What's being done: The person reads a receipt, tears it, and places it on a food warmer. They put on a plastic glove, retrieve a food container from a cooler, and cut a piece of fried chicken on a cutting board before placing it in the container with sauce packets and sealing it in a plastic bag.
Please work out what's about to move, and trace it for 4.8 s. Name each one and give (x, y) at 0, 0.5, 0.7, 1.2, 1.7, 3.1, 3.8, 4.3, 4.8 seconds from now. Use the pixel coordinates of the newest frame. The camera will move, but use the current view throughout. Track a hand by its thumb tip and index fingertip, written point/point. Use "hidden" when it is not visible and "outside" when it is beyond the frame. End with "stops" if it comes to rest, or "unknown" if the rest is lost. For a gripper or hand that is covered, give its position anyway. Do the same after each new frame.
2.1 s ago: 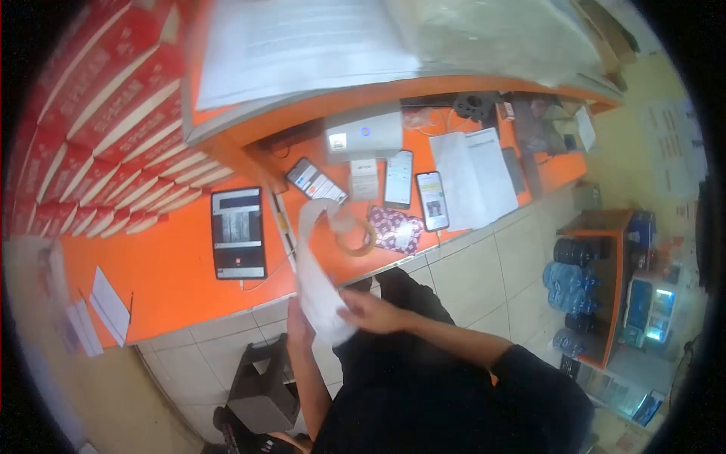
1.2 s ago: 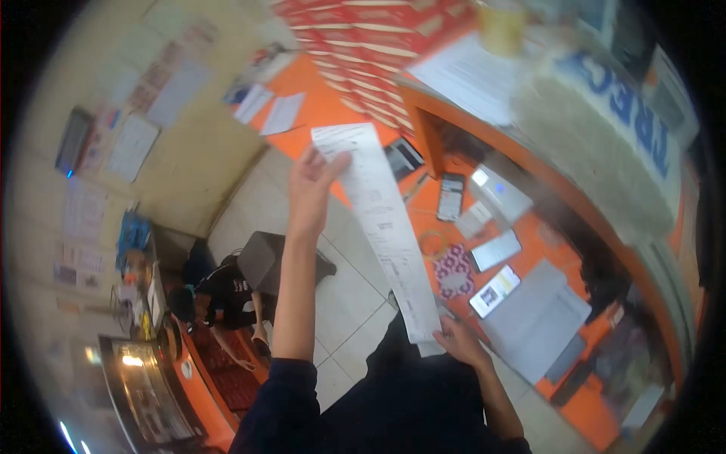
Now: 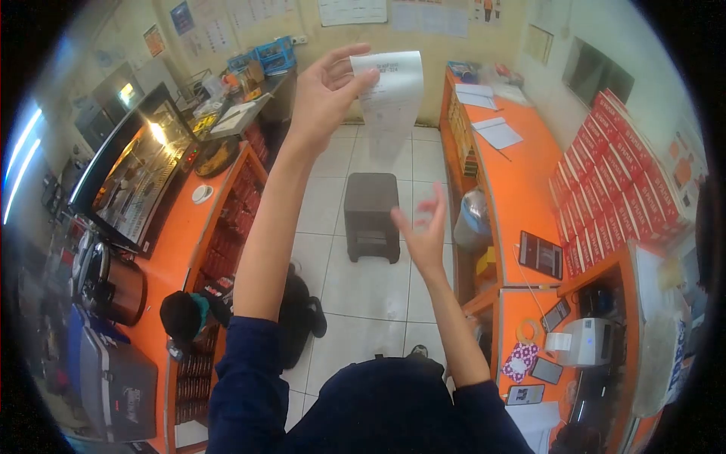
long white paper receipt: (388, 113) (379, 112) (376, 120) (317, 110) (255, 98) (168, 91) (160, 89) (174, 99) (205, 110)
left hand: (380, 75)/(369, 50) (351, 22)/(330, 1) (335, 26)/(314, 9) (244, 25)/(226, 18) (199, 52)/(189, 50) (132, 72)/(126, 73) (141, 75)/(136, 70) (172, 95)/(170, 99) (202, 107)/(202, 111)
right hand: (396, 216)/(438, 184) (402, 149)/(397, 149) (403, 151)/(394, 145) (368, 156)/(359, 155) (292, 117)/(289, 118) (196, 102)/(192, 105) (169, 85)/(165, 91) (175, 96)/(173, 100) (205, 107)/(205, 110)

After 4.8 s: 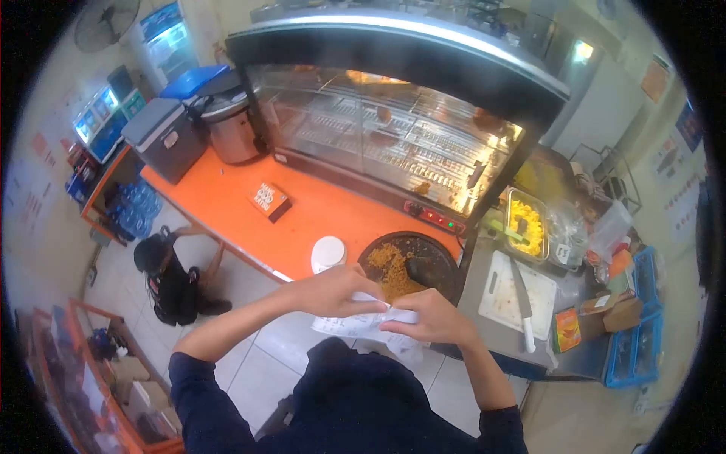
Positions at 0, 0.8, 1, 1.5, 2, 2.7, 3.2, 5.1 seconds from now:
long white paper receipt: (369, 325) (355, 232) (375, 172) (412, 130) (396, 145) (382, 157) (331, 74) hidden
short piece of white receipt: hidden hidden hidden (429, 66) (415, 67) (414, 38) (414, 38) hidden
left hand: (382, 316)/(385, 309) (307, 196)/(320, 177) (349, 92)/(359, 79) (449, 38)/(460, 40) (434, 47)/(438, 43) (391, 78)/(413, 88) (333, 34)/(330, 15) (614, 310)/(613, 298)
right hand: (388, 324)/(389, 317) (367, 240)/(370, 235) (381, 201)/(385, 200) (428, 127)/(434, 129) (416, 125)/(422, 129) (400, 142)/(403, 147) (322, 118)/(330, 112) outside

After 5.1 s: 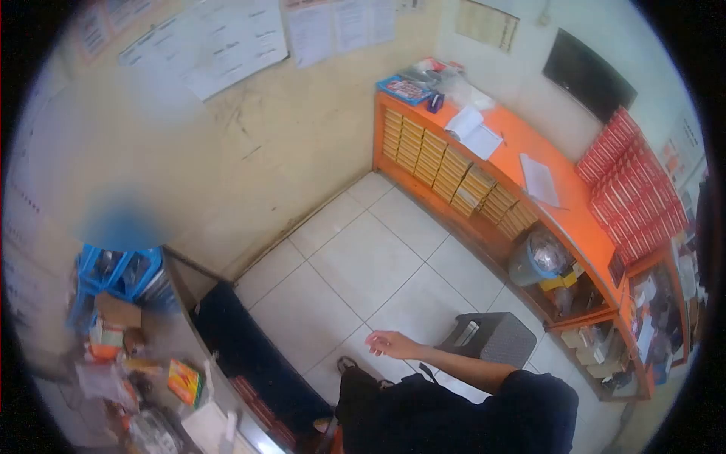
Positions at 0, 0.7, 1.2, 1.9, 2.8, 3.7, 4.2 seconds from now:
crumpled clear plastic glove: hidden hidden (428, 55) (435, 51) (480, 54) (528, 182) (473, 261)
left hand: (155, 452)/(151, 453) (353, 168)/(354, 166) (407, 88)/(405, 92) (432, 66)/(431, 65) (472, 69)/(474, 64) (492, 189)/(497, 189) (476, 286)/(472, 295)
right hand: (371, 344)/(367, 345) (403, 287)/(400, 275) (435, 181)/(441, 188) (443, 74)/(443, 75) (483, 79)/(478, 74) (510, 202)/(529, 225) (460, 266)/(472, 283)

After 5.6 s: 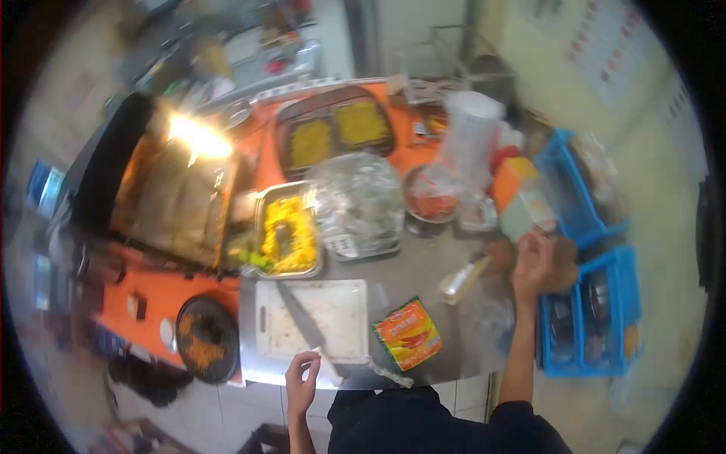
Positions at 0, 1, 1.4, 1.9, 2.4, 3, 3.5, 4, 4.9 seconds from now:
left hand: (319, 362)/(319, 356) outside outside unknown
right hand: (526, 244)/(530, 234) outside outside unknown

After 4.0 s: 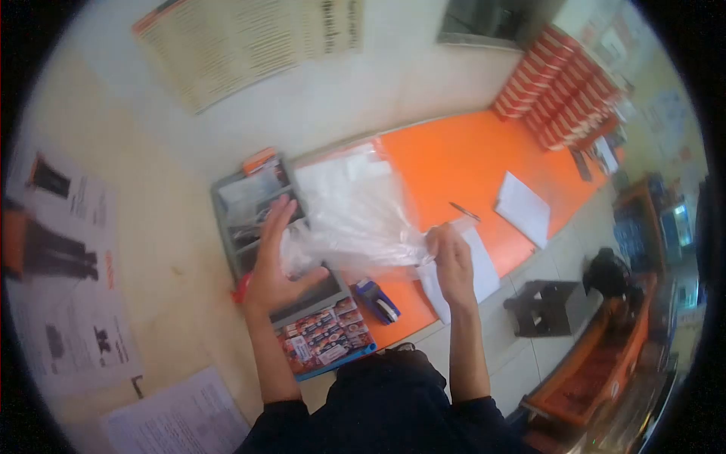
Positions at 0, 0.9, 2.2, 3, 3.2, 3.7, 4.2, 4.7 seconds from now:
clear plastic glove: (369, 247) (574, 352) (619, 403) (623, 427) stops
left hand: (325, 267)/(300, 210) (566, 348)/(561, 349) (619, 405)/(615, 404) (631, 418)/(630, 418) (626, 420)/(625, 420) (634, 420)/(635, 420) stops
right hand: (441, 234)/(429, 249) (580, 372)/(585, 358) (620, 413)/(620, 414) (622, 421)/(620, 424) (626, 417)/(623, 422) (626, 426)/(625, 427) stops

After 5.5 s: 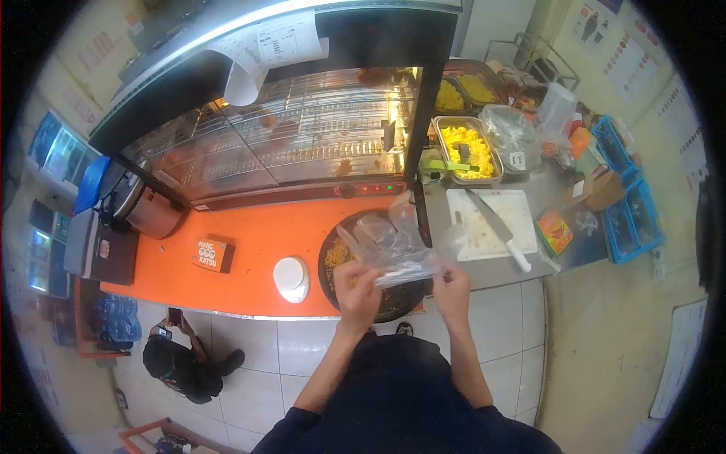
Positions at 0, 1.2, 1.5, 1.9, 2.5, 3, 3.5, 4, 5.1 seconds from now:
clear plastic glove: (397, 247) (422, 221) (430, 234) (432, 238) (444, 231) (443, 236) (353, 256) (302, 266) (253, 279)
orange katsu food box: (213, 254) (213, 254) (213, 254) (213, 254) (213, 254) (213, 254) (213, 254) (213, 254) (243, 263)
left hand: (370, 279)/(378, 269) (430, 273)/(430, 264) (428, 280)/(431, 273) (429, 294)/(435, 284) (433, 276)/(434, 266) (435, 284)/(436, 271) (383, 297)/(380, 287) (280, 322)/(278, 314) (240, 279)/(229, 262)
right hand: (429, 262)/(431, 277) (459, 227)/(426, 202) (470, 227)/(439, 200) (472, 223)/(441, 194) (404, 243)/(433, 209) (415, 237)/(432, 213) (353, 258)/(358, 233) (287, 269)/(283, 252) (247, 285)/(241, 279)

